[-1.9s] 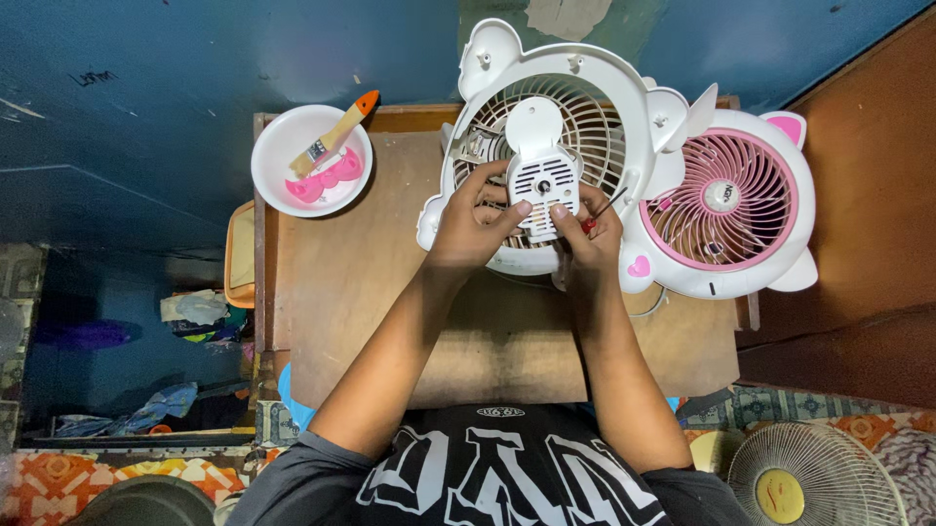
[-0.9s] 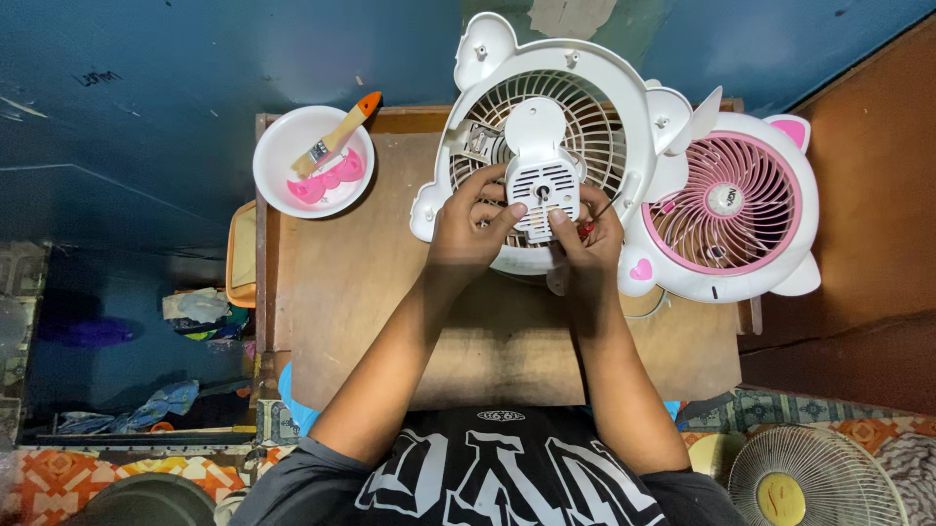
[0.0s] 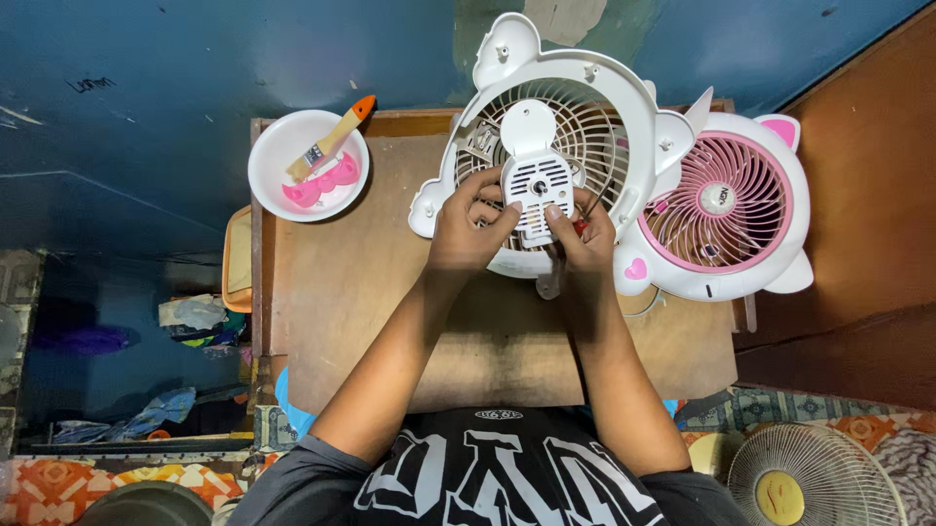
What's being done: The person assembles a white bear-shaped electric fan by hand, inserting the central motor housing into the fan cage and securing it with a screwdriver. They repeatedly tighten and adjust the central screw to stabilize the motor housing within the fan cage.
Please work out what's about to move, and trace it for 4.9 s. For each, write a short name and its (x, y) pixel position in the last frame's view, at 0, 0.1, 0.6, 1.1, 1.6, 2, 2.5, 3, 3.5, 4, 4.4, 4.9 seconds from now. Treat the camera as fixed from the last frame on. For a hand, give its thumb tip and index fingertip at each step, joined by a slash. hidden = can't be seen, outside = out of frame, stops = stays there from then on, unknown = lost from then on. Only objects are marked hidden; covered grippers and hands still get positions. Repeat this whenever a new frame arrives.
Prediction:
white vented motor housing: (537, 191) (536, 192) (546, 188) (548, 188) (545, 188) (552, 191) (556, 194) (556, 195) (544, 199) (555, 197) (547, 192) (532, 183)
red-handled screwdriver: (584, 224) (583, 224) (593, 219) (598, 217) (588, 219) (592, 220) (591, 223) (594, 225) (585, 226) (592, 226) (587, 226) (608, 211)
left hand: (519, 208)/(510, 173) (518, 208)/(509, 172) (504, 202)/(510, 171) (527, 211)/(512, 170) (522, 206)/(512, 172) (532, 235)/(516, 161) (531, 232)/(521, 171) (516, 205)/(521, 174) (520, 214)/(511, 176) (542, 224)/(517, 169) (544, 219)/(520, 155) (532, 204)/(505, 152)
right hand: (551, 209)/(553, 192) (549, 206)/(549, 191) (563, 205)/(561, 191) (564, 206)/(562, 190) (559, 203)/(557, 190) (571, 204)/(568, 194) (560, 210)/(567, 195) (563, 209)/(571, 195) (549, 218)/(561, 200) (564, 212)/(571, 197) (559, 211)/(562, 194) (597, 213)/(593, 177)

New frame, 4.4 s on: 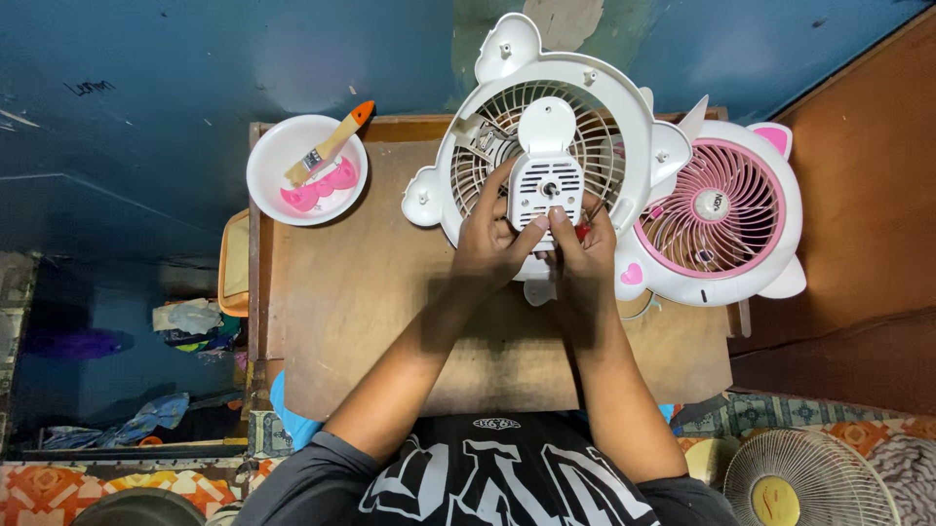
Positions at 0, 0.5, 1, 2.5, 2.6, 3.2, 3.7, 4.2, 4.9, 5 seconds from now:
white vented motor housing: (547, 193) (531, 184) stops
red-handled screwdriver: (586, 226) (608, 212) (571, 219) (571, 216) (581, 216) (585, 220) (590, 217) (593, 227) stops
left hand: (544, 220)/(520, 156) (532, 205)/(505, 153) (529, 210)/(499, 152) (533, 214)/(507, 155) (534, 213)/(507, 154) (535, 216)/(511, 155) (532, 214)/(514, 154) (531, 210)/(517, 152) (527, 214)/(510, 158) (528, 213)/(511, 158)
right hand: (559, 211)/(561, 195) (596, 213)/(592, 177) (583, 231)/(581, 213) (577, 215)/(584, 210) (574, 234)/(598, 208) (585, 223)/(601, 216) (598, 209)/(605, 213) (594, 228)/(597, 239) (586, 231)/(599, 228) (590, 224)/(599, 228)

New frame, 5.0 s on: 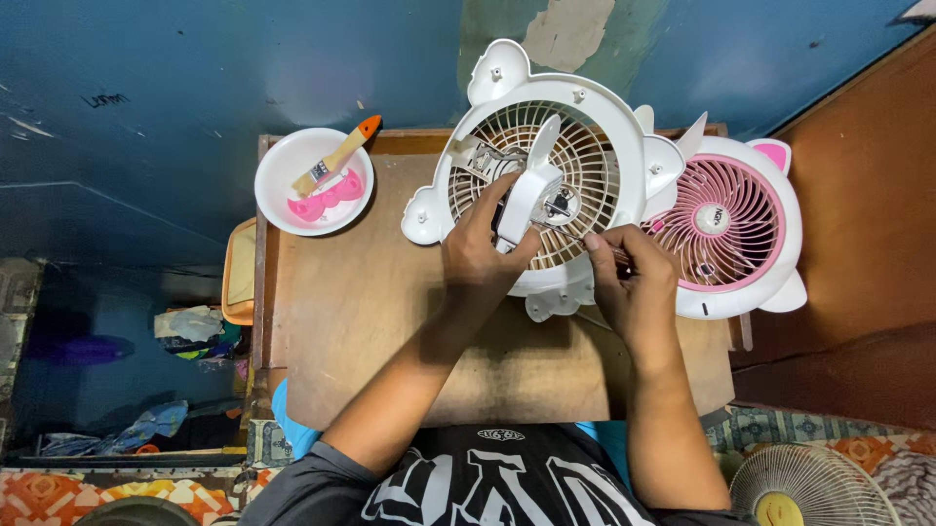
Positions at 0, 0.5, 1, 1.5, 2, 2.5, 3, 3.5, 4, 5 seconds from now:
white vented motor housing: (528, 200) (520, 198) (540, 197) (545, 212) (543, 234) (548, 227) (549, 171) stops
red-handled screwdriver: (591, 240) (616, 252) (619, 194) (618, 201) (566, 235) (581, 214) (592, 153) (592, 151) (582, 152) (584, 155)
left hand: (530, 226)/(513, 172) (523, 228)/(494, 177) (537, 218)/(518, 166) (534, 232)/(537, 176) (530, 245)/(556, 200) (539, 227)/(549, 179) (475, 180)/(485, 160) (494, 220)/(488, 170) (488, 195)/(500, 175) (492, 184)/(500, 176)
right hand: (590, 237)/(599, 241) (628, 237)/(628, 233) (560, 243)/(589, 201) (568, 238)/(606, 162) (548, 257)/(569, 220) (529, 253)/(570, 198) (534, 202)/(586, 164) (530, 204)/(581, 160) (525, 197)/(573, 161) (527, 200)/(573, 167)

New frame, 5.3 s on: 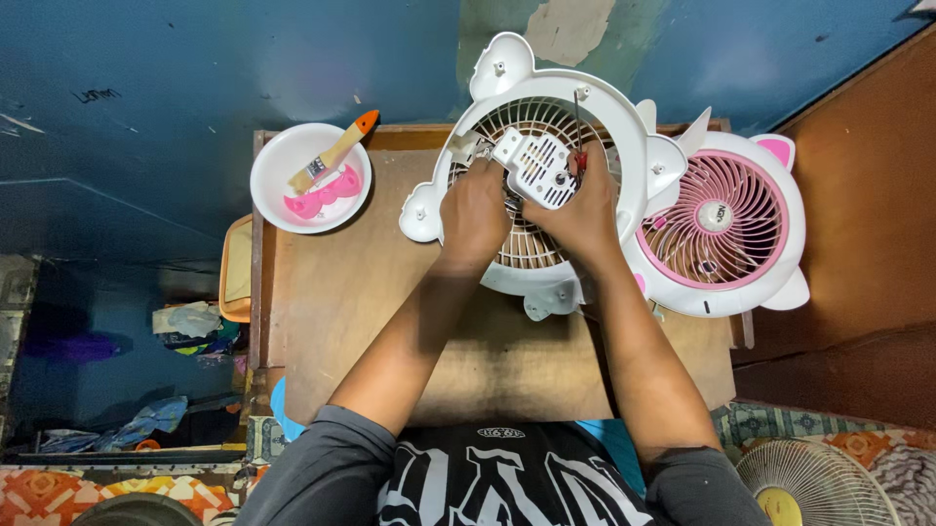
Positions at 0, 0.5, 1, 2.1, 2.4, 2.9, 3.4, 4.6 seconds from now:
white vented motor housing: (541, 169) (537, 172) (536, 172) (523, 175) (517, 170) stops
red-handled screwdriver: (579, 153) (577, 156) (573, 157) (557, 163) (551, 158) (539, 158) (533, 160) (543, 161)
left hand: (490, 192)/(499, 173) (487, 190)/(495, 176) (486, 188)/(495, 177) (495, 200)/(463, 139) (513, 199)/(476, 141) (517, 193)/(468, 140) (515, 193)/(464, 140) (515, 197)/(522, 181)
right hand: (524, 199)/(567, 162) (521, 201)/(567, 169) (523, 202)/(566, 172) (514, 198)/(552, 171) (515, 195)/(546, 165) (520, 193)/(538, 163) (520, 198)/(531, 160) (516, 194)/(537, 150)

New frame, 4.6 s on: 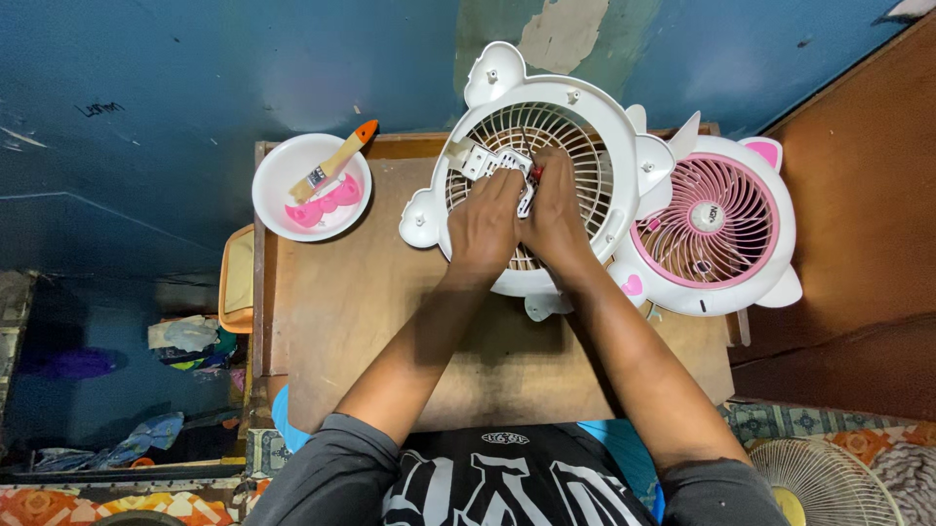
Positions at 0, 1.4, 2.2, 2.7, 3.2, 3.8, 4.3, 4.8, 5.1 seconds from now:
white vented motor housing: (506, 180) (511, 182) (513, 181) (515, 185) (520, 196) (508, 209) stops
white bear-shaped fan cage: (534, 184) (534, 184) (536, 181) (535, 180) (532, 190) (514, 202) stops
red-handled screwdriver: (537, 169) (540, 178) (547, 175) (547, 174) (544, 178) (528, 172) (525, 181) stops
left hand: (511, 205)/(517, 189) (517, 201)/(526, 186) (520, 200)/(521, 189) (504, 206)/(527, 147) (496, 203)/(522, 151) (488, 235)/(495, 184) (465, 236)/(494, 179) (469, 239)/(497, 178) (488, 246)/(498, 179)
right hand: (511, 202)/(531, 159) (515, 209)/(538, 156) (515, 196)/(539, 154) (508, 216)/(541, 156) (531, 224)/(550, 167) (520, 241)/(530, 164) (521, 239)/(526, 168) stops

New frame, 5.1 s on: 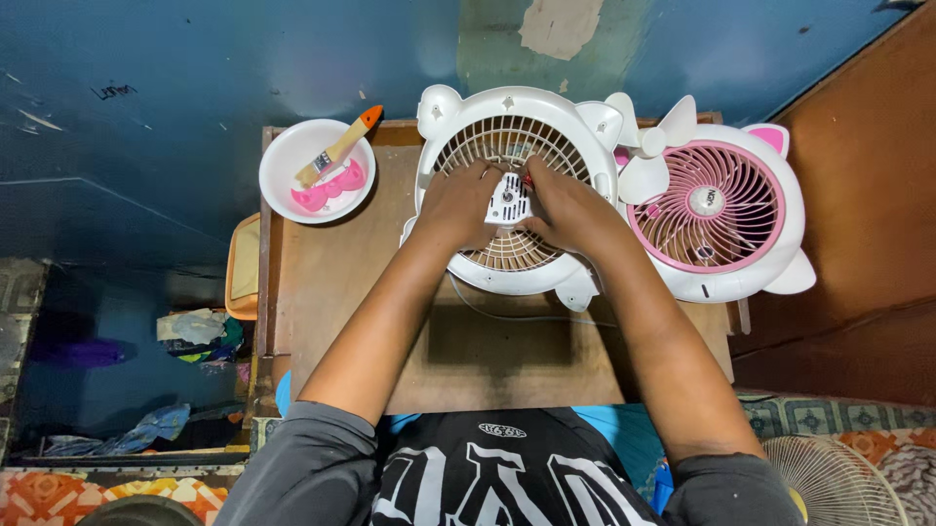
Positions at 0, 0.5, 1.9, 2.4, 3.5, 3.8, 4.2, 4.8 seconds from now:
red-handled screwdriver: (526, 177) (529, 174) (514, 173) (521, 171) (525, 183) (524, 183) (529, 169) (564, 189)
right hand: (525, 227)/(532, 162) (537, 231)/(538, 166) (511, 196)/(521, 167) (509, 197)/(520, 172) (516, 204)/(528, 192) (511, 200)/(527, 187) (513, 197)/(530, 174) (566, 197)/(567, 177)

